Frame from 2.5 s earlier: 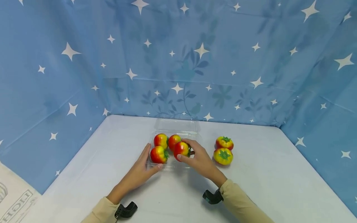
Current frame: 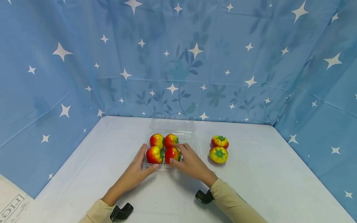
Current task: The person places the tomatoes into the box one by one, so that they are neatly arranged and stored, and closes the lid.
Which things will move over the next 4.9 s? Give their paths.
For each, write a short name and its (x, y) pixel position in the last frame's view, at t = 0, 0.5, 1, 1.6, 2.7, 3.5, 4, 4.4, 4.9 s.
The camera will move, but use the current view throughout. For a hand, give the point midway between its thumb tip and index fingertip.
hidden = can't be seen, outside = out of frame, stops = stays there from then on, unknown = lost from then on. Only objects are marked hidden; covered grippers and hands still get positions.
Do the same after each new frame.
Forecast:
right hand: (174, 154) (176, 155) (176, 154) (173, 156) (173, 155) (186, 141) (209, 130) (224, 130) (224, 136)

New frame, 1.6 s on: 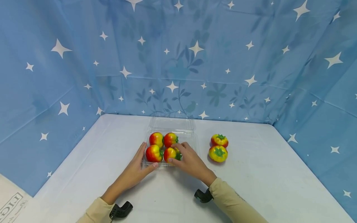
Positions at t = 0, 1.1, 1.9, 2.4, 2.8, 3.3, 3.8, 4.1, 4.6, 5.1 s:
red and yellow tomato: (219, 141) (219, 141) (219, 141) (219, 141) (219, 141) (219, 141) (220, 141) (221, 140) (226, 135) (203, 129)
right hand: (173, 155) (173, 153) (186, 139) (209, 129) (224, 129) (224, 135) (223, 139) (224, 138) (230, 129) (229, 126)

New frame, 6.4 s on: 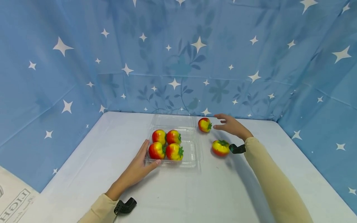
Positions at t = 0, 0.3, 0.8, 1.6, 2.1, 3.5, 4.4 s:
red and yellow tomato: (205, 125) (205, 125) (204, 124) (206, 121) (201, 123) (189, 138) (187, 141)
right hand: (216, 122) (211, 124) (207, 123) (209, 118) (204, 121) (190, 135) (188, 135)

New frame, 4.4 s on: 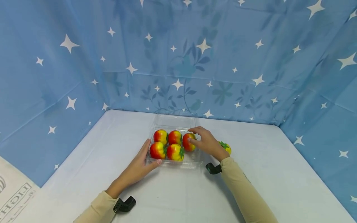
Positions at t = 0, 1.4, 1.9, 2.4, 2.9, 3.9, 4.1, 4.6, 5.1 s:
red and yellow tomato: (225, 149) (221, 149) (221, 148) (219, 144) (214, 139) (194, 147) (193, 149) (191, 152) (191, 153)
right hand: (190, 136) (218, 144) (220, 149) (218, 144) (216, 137) (196, 145) (195, 148) (191, 151) (192, 150)

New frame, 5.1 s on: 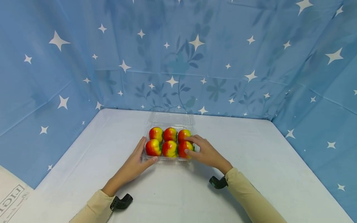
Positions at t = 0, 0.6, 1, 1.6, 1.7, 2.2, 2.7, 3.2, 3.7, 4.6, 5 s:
clear plastic box lid: (171, 118) (171, 118) (171, 118) (171, 118) (171, 118) (172, 117) (172, 107) (172, 107) (171, 131) (171, 140) (171, 140)
left hand: (154, 148) (153, 148) (150, 143) (148, 122) (149, 122) (150, 126) (149, 126) (150, 125) (148, 129) (148, 130) (147, 140)
right hand: (187, 147) (187, 148) (193, 139) (199, 126) (198, 126) (197, 129) stops

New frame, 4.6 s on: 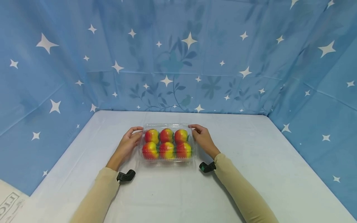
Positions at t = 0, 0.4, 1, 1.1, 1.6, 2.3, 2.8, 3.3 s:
left hand: (144, 131) (142, 141) (141, 152) stops
right hand: (193, 129) (193, 129) (193, 128) (193, 128) (193, 129) (196, 136) (198, 150) unknown

